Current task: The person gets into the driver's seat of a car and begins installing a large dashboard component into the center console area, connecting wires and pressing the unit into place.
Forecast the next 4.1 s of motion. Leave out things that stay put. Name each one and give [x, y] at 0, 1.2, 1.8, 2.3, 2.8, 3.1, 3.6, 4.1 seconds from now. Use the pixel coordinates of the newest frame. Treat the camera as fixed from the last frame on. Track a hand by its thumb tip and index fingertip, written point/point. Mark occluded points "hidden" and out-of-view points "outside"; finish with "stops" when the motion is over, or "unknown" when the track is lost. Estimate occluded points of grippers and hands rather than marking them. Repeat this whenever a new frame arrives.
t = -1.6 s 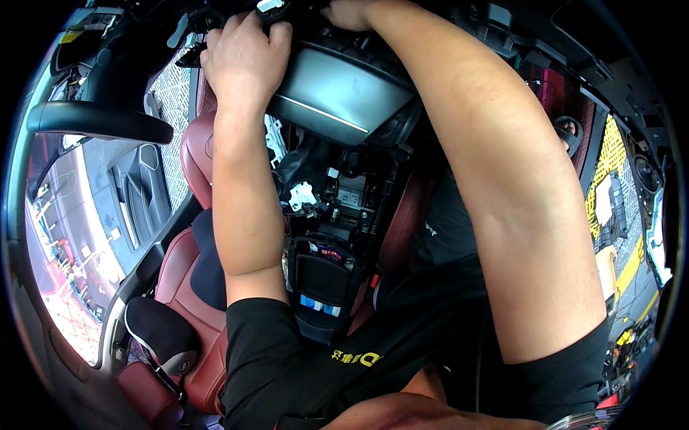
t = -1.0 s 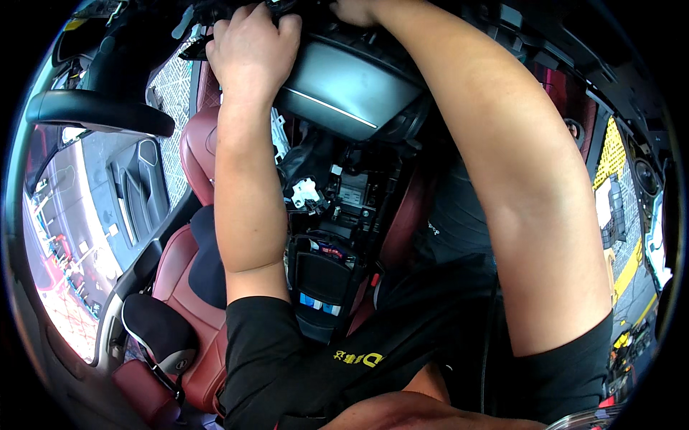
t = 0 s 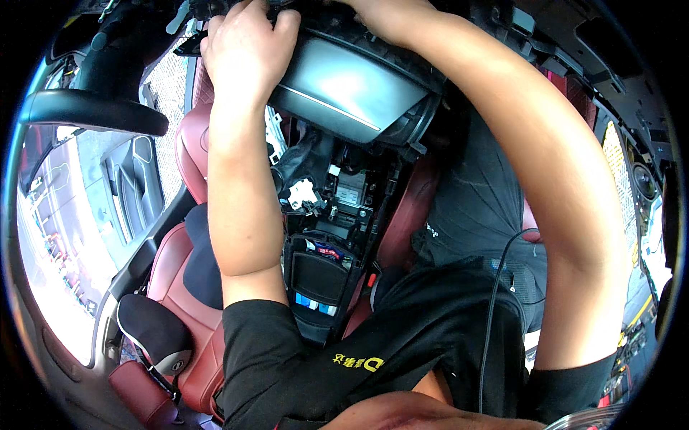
left hand: [285, 13]/[259, 11] [289, 13]/[269, 11] [303, 14]/[281, 18] [295, 16]/[279, 23] [296, 20]/[284, 18] [286, 22]/[270, 29] [276, 18]/[251, 23] [286, 10]/[253, 38]
right hand: [342, 0]/[346, 1] outside/[350, 8] outside/[353, 11] outside/[348, 4] [424, 57]/[393, 34] [438, 144]/[428, 99] [410, 144]/[406, 128] [416, 154]/[414, 142]

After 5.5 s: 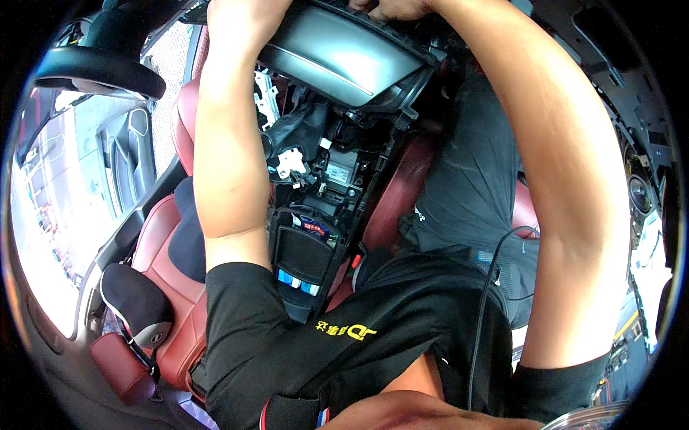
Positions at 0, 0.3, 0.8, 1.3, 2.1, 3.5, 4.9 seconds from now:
silver and black dashboard console unit: [339, 54] [338, 53] [341, 53] [338, 54] [330, 59] [349, 54] [421, 11]
right hand: [375, 22]/[372, 17] [368, 21]/[358, 16] [381, 21]/[372, 25] [377, 19]/[367, 21] outside [354, 17]/[362, 9] outside

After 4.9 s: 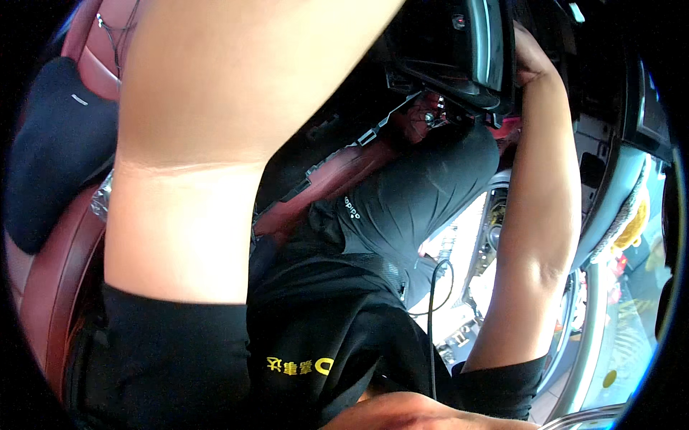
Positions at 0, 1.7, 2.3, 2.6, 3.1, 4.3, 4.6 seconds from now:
silver and black dashboard console unit: [474, 48] [464, 59] [413, 4] [439, 9] outside [447, 8] [451, 9]
right hand: [489, 18]/[481, 20] [475, 18]/[464, 13] [502, 130]/[476, 106] [501, 97]/[467, 86] [506, 104]/[497, 82] [469, 124]/[492, 97] [463, 128]/[488, 98]

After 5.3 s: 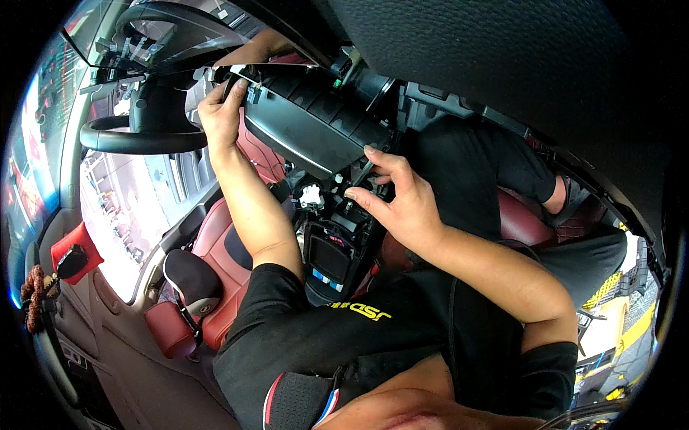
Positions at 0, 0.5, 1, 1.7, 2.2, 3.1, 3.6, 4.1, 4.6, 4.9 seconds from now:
silver and black dashboard console unit: [309, 124] [309, 123] [291, 119] [316, 128] [311, 134] [310, 136] [306, 136] [310, 138] [316, 132] [316, 136]
left hand: [241, 80]/[243, 87] [239, 79]/[240, 78] [242, 73]/[246, 72] [307, 84]/[312, 68] [319, 84]/[326, 83] [328, 76]/[334, 74] [309, 69]/[324, 60] [308, 61]/[319, 53] [305, 54]/[300, 49] [320, 53]/[314, 48]
right hand: [352, 196]/[370, 150] [348, 194]/[364, 149] [331, 181]/[333, 136] [350, 176]/[341, 137] [358, 174]/[349, 136] [358, 172]/[348, 136] [358, 172]/[348, 137] [363, 170]/[353, 140] [364, 165]/[355, 135] [367, 161]/[358, 129]

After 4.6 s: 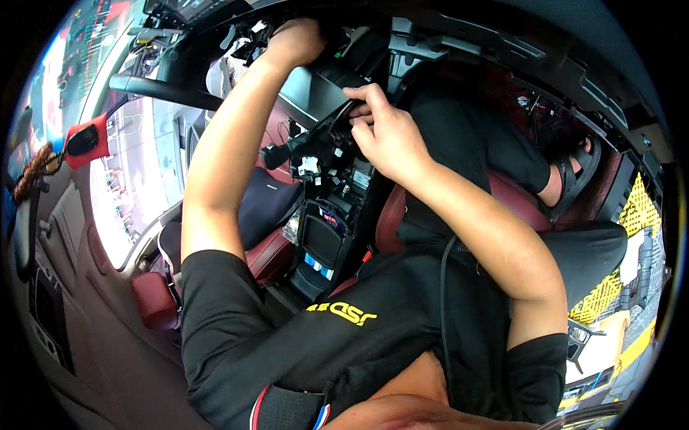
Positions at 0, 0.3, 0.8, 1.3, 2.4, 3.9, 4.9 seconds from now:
silver and black dashboard console unit: [317, 88] [316, 92] [312, 87] [303, 83] [304, 76] [310, 75] [312, 76]
left hand: [316, 38]/[312, 35] [329, 39]/[324, 36] [332, 63]/[331, 46] [342, 88]/[329, 62] [348, 95]/[333, 60] [365, 106]/[348, 65] [365, 106]/[349, 68]
right hand: [356, 121]/[350, 94] [359, 117]/[352, 89] [372, 118]/[355, 88] [340, 37]/[339, 23] [390, 28]/[387, 15] [376, 36]/[376, 20] [376, 35]/[368, 21]

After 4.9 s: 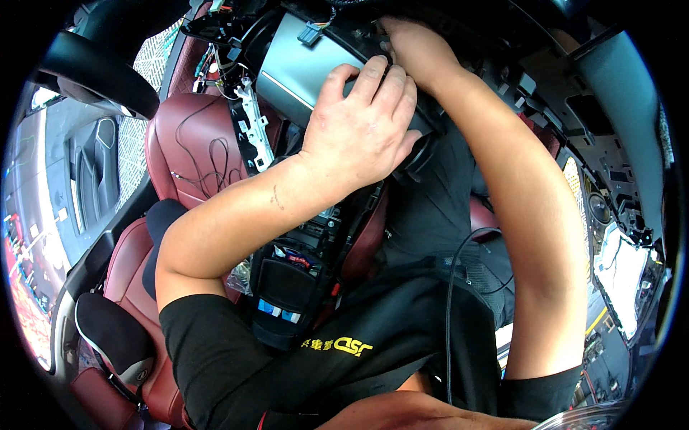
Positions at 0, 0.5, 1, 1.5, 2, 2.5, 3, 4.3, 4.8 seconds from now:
right hand: [392, 45]/[383, 25] [392, 43]/[382, 25] [392, 46]/[372, 26] [398, 44]/[388, 30] [392, 42]/[388, 29] [383, 25]/[396, 17] [382, 38]/[395, 28] [378, 35]/[386, 27] [370, 18]/[390, 14]

